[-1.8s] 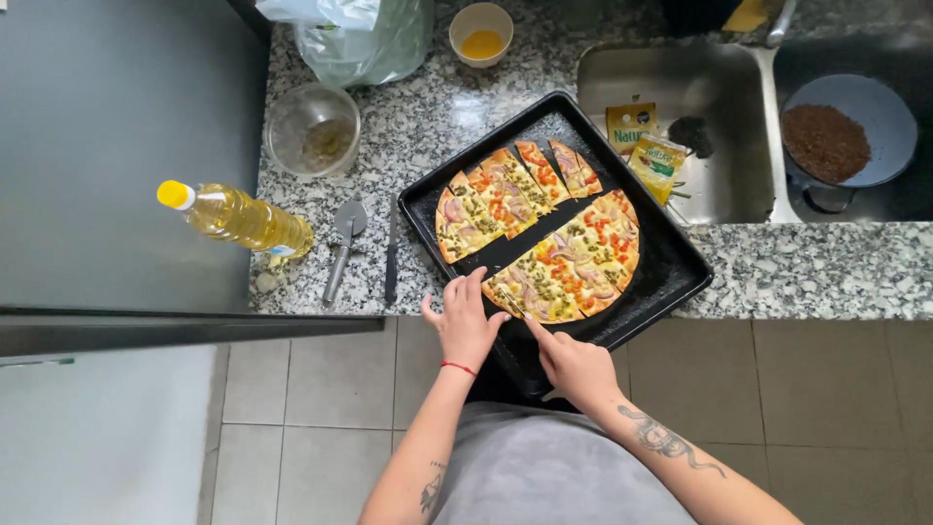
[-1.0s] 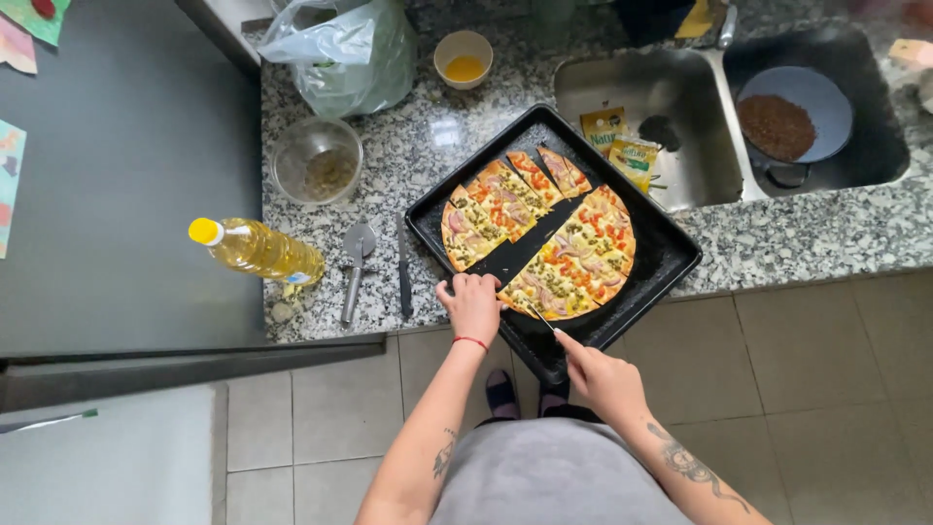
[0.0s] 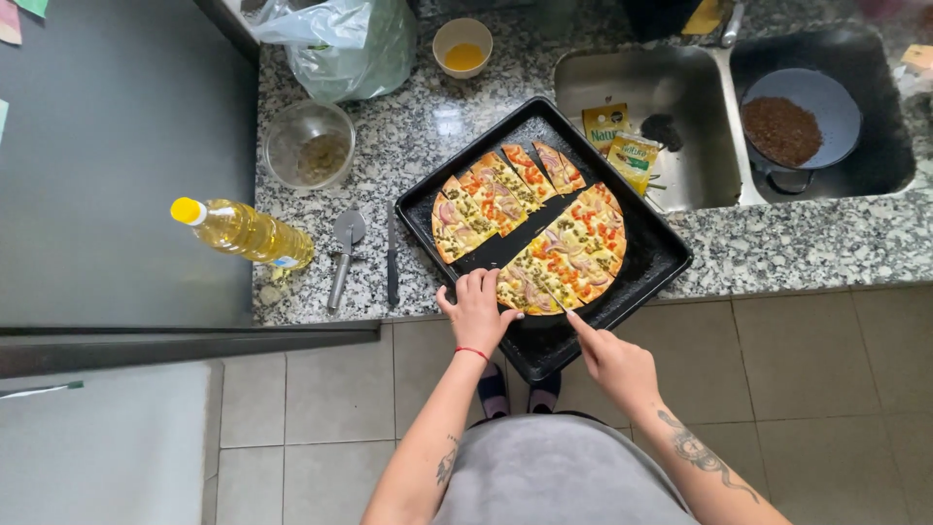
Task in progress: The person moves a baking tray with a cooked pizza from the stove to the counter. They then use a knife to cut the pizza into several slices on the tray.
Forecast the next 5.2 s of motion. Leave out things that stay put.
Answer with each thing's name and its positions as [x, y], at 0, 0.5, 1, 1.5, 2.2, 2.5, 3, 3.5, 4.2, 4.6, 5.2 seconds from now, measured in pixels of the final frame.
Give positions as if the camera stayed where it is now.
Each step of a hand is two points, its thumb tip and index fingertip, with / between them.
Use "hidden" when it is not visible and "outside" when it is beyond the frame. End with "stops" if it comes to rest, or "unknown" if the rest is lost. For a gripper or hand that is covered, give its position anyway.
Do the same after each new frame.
cream-handled knife: [561, 306] [529, 303] [516, 295] [537, 313] [538, 317] [544, 324] [557, 331] [540, 292] [551, 300] [560, 310] [572, 319]
left hand: [514, 317]/[495, 273] [511, 311]/[492, 277] [508, 310]/[492, 278] [510, 310]/[495, 278] [524, 317]/[526, 318] [527, 313]/[524, 318] [519, 310]/[520, 314] [538, 315]/[518, 275] [539, 311]/[517, 269] stops
right hand: [585, 346]/[570, 317] [551, 335]/[534, 309] [537, 321]/[520, 297] [560, 345]/[542, 318] [566, 353]/[546, 323] [571, 361]/[551, 328] [586, 373]/[569, 340] [558, 320]/[546, 293] [575, 332]/[558, 305] [584, 343]/[567, 313] [600, 362]/[581, 330]

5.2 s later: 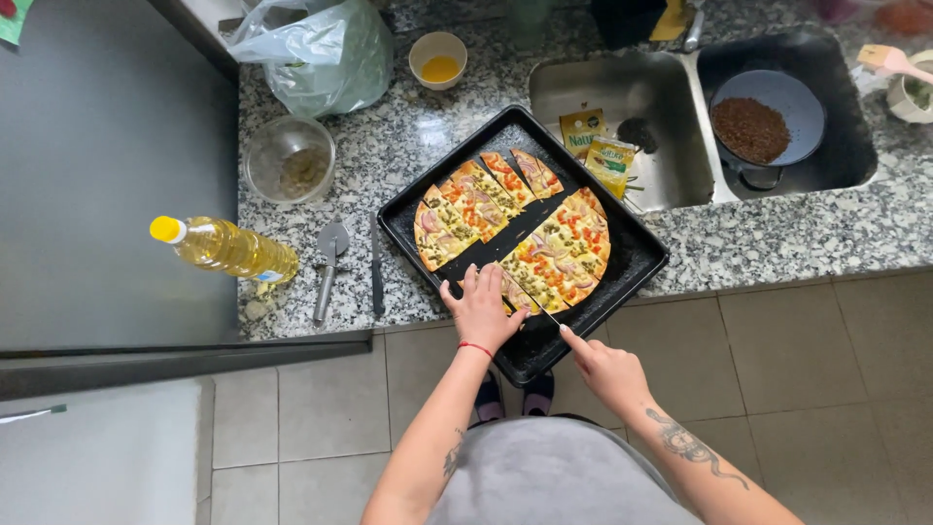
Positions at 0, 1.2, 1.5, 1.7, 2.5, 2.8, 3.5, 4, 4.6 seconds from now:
cream-handled knife: [554, 321] [538, 280] [545, 286] [547, 287] [587, 301] [560, 266] [561, 269] [550, 262] [560, 272]
left hand: [522, 310]/[497, 272] [543, 312]/[519, 269] [541, 311]/[519, 270] [544, 312]/[521, 271] [544, 308]/[523, 264] [573, 300]/[541, 257] [569, 301]/[537, 256] [571, 312]/[559, 283] [572, 307]/[562, 280]
right hand: [583, 362]/[563, 331] [555, 310]/[541, 281] [566, 316]/[552, 289] [572, 321]/[556, 295] [612, 334]/[594, 307] [581, 294]/[567, 270] [577, 303]/[566, 273] [570, 292]/[559, 271] [585, 304]/[570, 276]

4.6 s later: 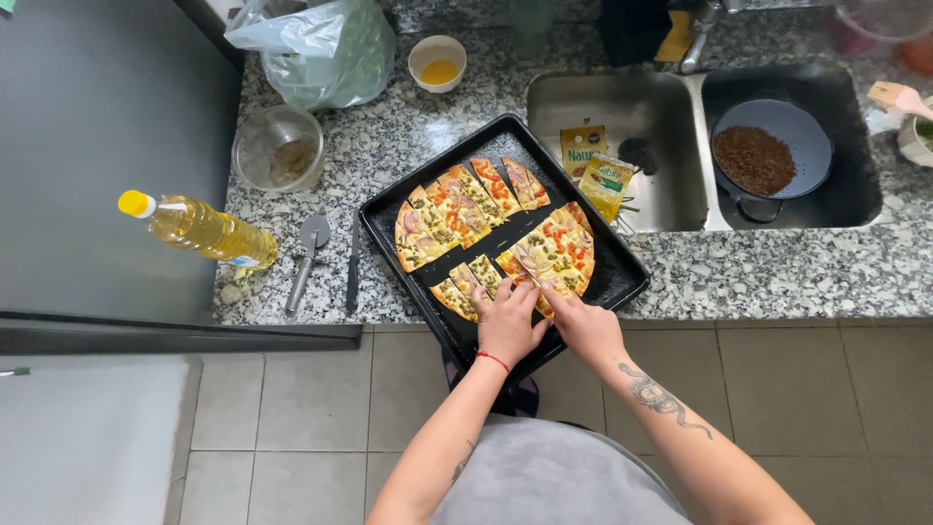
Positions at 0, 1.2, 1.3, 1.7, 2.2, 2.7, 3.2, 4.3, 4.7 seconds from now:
cream-handled knife: [536, 283] [538, 283] [536, 283] [527, 275] [550, 295] [566, 308] [556, 267] [552, 267] [560, 273]
left hand: [545, 321]/[537, 292] [538, 318]/[529, 289] [538, 318]/[529, 289] [538, 315]/[528, 290] [541, 314]/[529, 289] [540, 314]/[527, 288] [540, 300]/[525, 264] stops
right hand: [558, 319]/[545, 288] [558, 317]/[545, 291] [555, 315]/[542, 289] [549, 306]/[534, 279] [571, 332]/[558, 304] [598, 352]/[581, 320] [575, 299]/[561, 271] [575, 296]/[561, 273] [586, 303]/[571, 281]

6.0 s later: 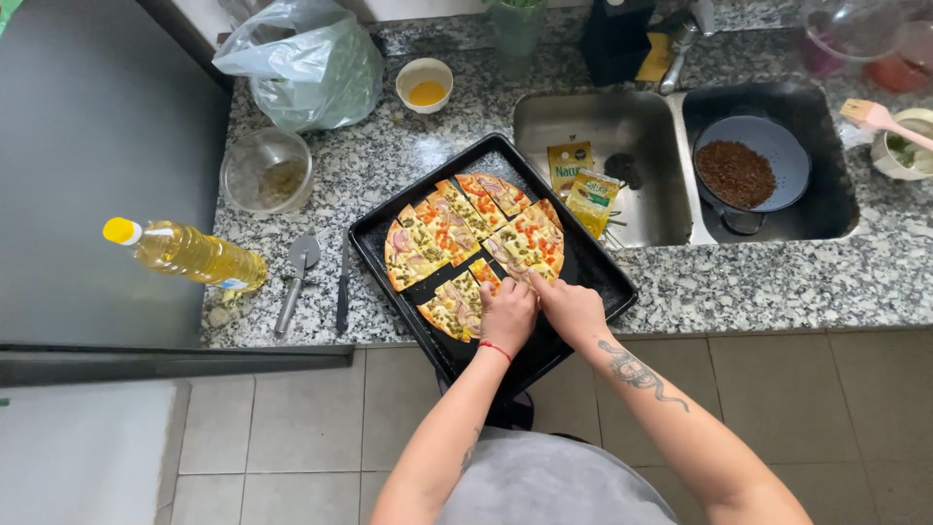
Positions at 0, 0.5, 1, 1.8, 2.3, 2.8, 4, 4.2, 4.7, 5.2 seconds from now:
cream-handled knife: [525, 270] [541, 281] [554, 293] [532, 280] [516, 265] [541, 248] [559, 267] [567, 276] [550, 232] [547, 233]
left hand: [537, 298]/[529, 298] [540, 296]/[527, 297] [541, 298]/[529, 297] [497, 278]/[497, 266] [481, 256]/[492, 240] [496, 259]/[497, 235] [546, 275]/[508, 224] [542, 280]/[508, 226] [561, 265]/[526, 215] [558, 266]/[525, 216]
right hand: [551, 297]/[533, 274] [565, 309]/[548, 283] [574, 328]/[560, 300] [552, 314]/[538, 288] [533, 300]/[520, 270] [558, 287]/[546, 258] [583, 302]/[568, 275] [591, 311]/[575, 284] [562, 260]/[557, 240] [560, 259]/[550, 235]

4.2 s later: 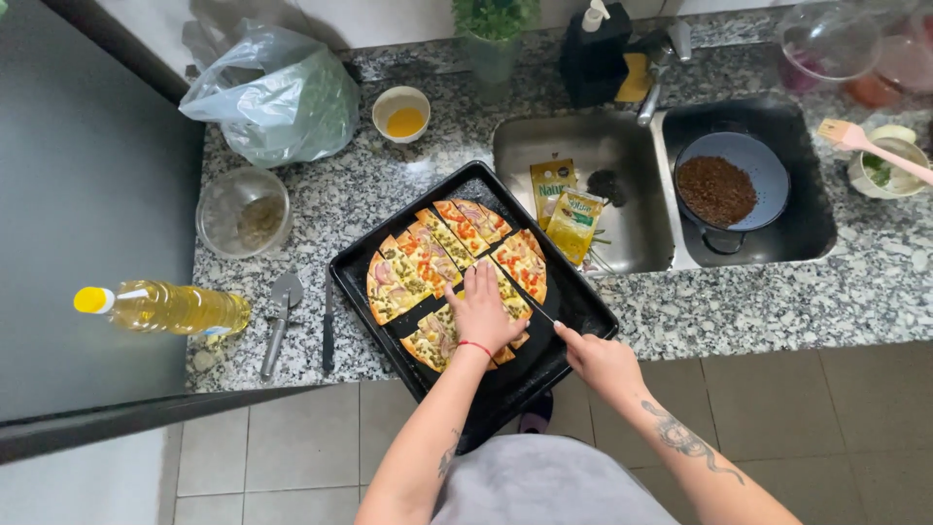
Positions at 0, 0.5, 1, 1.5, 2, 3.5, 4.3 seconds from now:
cream-handled knife: [550, 316] [532, 272] [529, 271] [541, 283] [561, 301] [565, 265] [637, 255]
small pizza piece: hidden hidden hidden hidden [549, 280] [551, 302] [577, 289]
left hand: [525, 322]/[490, 269] [544, 305]/[508, 255] [541, 306]/[506, 256] [540, 305]/[507, 257] [540, 308]/[508, 258] [524, 286]/[540, 262] [531, 299]/[546, 275]
right hand: [575, 352]/[558, 325] [545, 301]/[539, 280] [543, 296]/[533, 273] [559, 312]/[545, 288] [582, 335]/[568, 309] [558, 294]/[569, 292] [588, 279]/[611, 281]

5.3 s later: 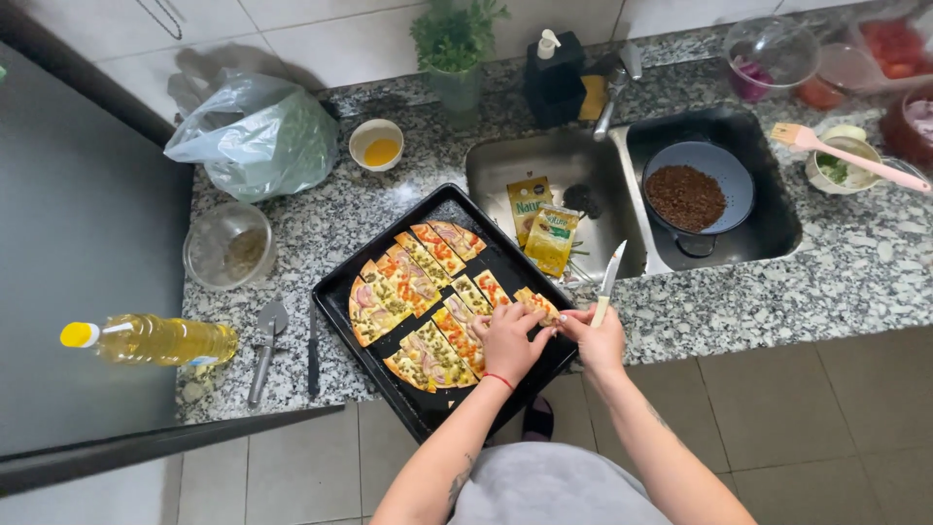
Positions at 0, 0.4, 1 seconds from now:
cream-handled knife: [606, 286] [612, 287] [722, 285]
small pizza piece: [547, 311] [547, 311] [631, 371]
right hand: [562, 316]/[589, 311] [563, 318]/[592, 312] [662, 367]/[702, 348]

